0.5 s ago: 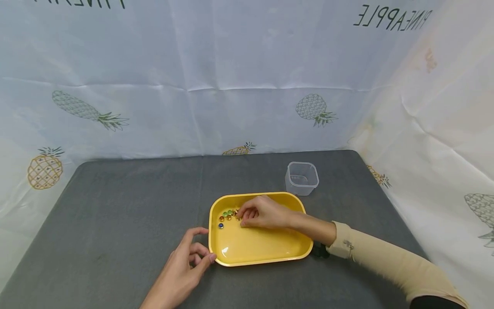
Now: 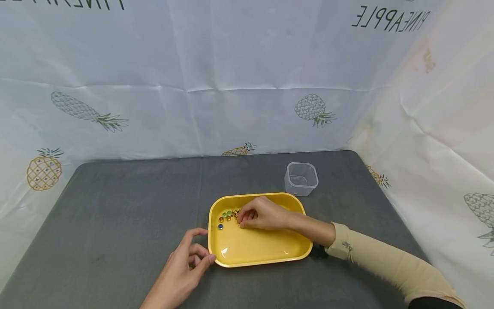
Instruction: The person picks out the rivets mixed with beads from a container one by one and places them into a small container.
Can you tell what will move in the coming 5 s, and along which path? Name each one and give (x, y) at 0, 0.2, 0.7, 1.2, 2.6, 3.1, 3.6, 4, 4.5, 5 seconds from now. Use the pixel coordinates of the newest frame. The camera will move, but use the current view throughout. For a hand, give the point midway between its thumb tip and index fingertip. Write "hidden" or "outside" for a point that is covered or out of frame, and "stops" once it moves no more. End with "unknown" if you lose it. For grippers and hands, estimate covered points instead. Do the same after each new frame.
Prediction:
small gold metal rivet: (239, 222) (238, 222) (239, 223) (239, 223) (242, 216) (247, 213) (253, 204) (259, 197) (266, 188) (276, 180)
right hand: (238, 228) (239, 228) (239, 228) (239, 228) (243, 222) (248, 218) (255, 209) (261, 202) (270, 192) (280, 184)

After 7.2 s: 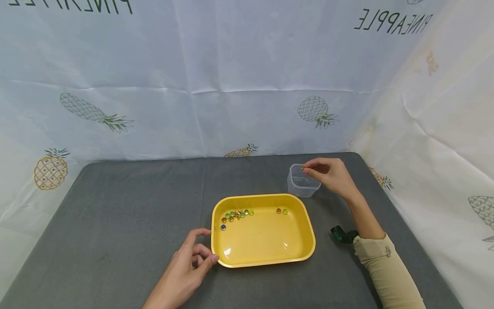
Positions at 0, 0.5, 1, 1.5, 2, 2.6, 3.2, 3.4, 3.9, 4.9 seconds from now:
right hand: (306, 172) (307, 173) (308, 173) (308, 174) (308, 173) (307, 174) (306, 174) (306, 173) (304, 173) (277, 187)

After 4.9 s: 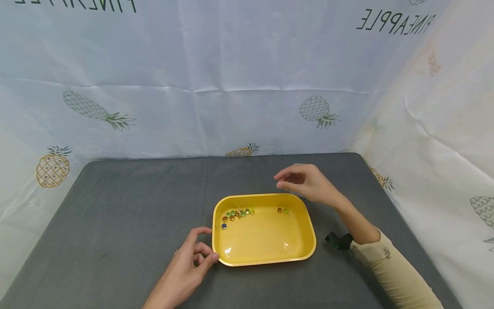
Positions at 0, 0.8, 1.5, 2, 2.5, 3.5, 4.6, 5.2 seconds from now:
right hand: (278, 186) (257, 205) (249, 216) (244, 223) (242, 225) (240, 227) (244, 227) (244, 228)

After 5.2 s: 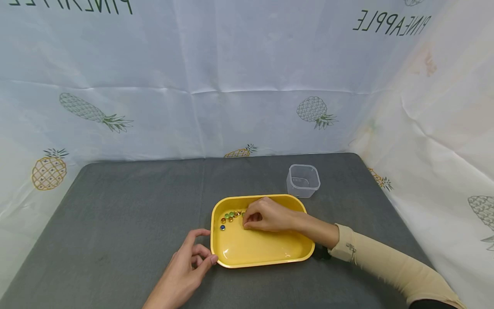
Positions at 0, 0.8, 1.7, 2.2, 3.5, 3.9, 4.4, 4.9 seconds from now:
small gold metal rivet: hidden hidden (256, 212) (269, 199) hidden hidden hidden hidden
right hand: (243, 229) (245, 232) (257, 217) (271, 204) (299, 179) (302, 178) stops

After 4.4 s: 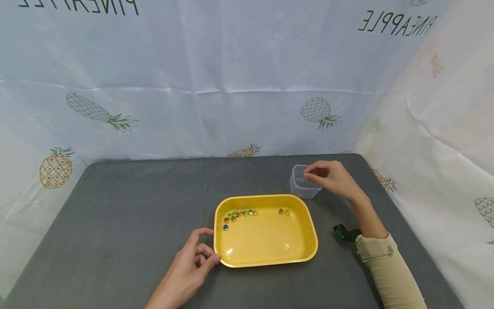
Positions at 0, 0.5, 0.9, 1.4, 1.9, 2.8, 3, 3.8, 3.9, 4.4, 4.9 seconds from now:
right hand: (307, 178) (308, 178) (306, 178) (306, 178) (306, 179) (305, 178) (302, 178) (269, 194) (265, 197) (252, 211) (243, 219)

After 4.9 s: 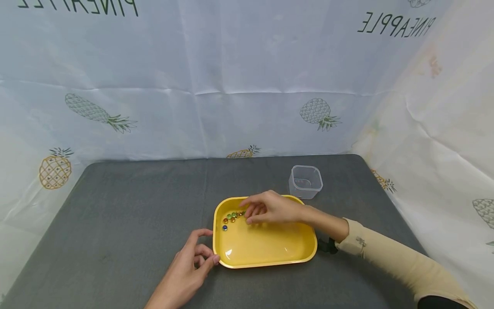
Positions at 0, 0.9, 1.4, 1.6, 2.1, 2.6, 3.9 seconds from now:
small gold metal rivet: (241, 214) (241, 215) (242, 221) (242, 222) (243, 224) (242, 224) (252, 208)
right hand: (242, 220) (242, 225) (242, 227) (243, 228) (243, 229) (243, 228) (254, 211)

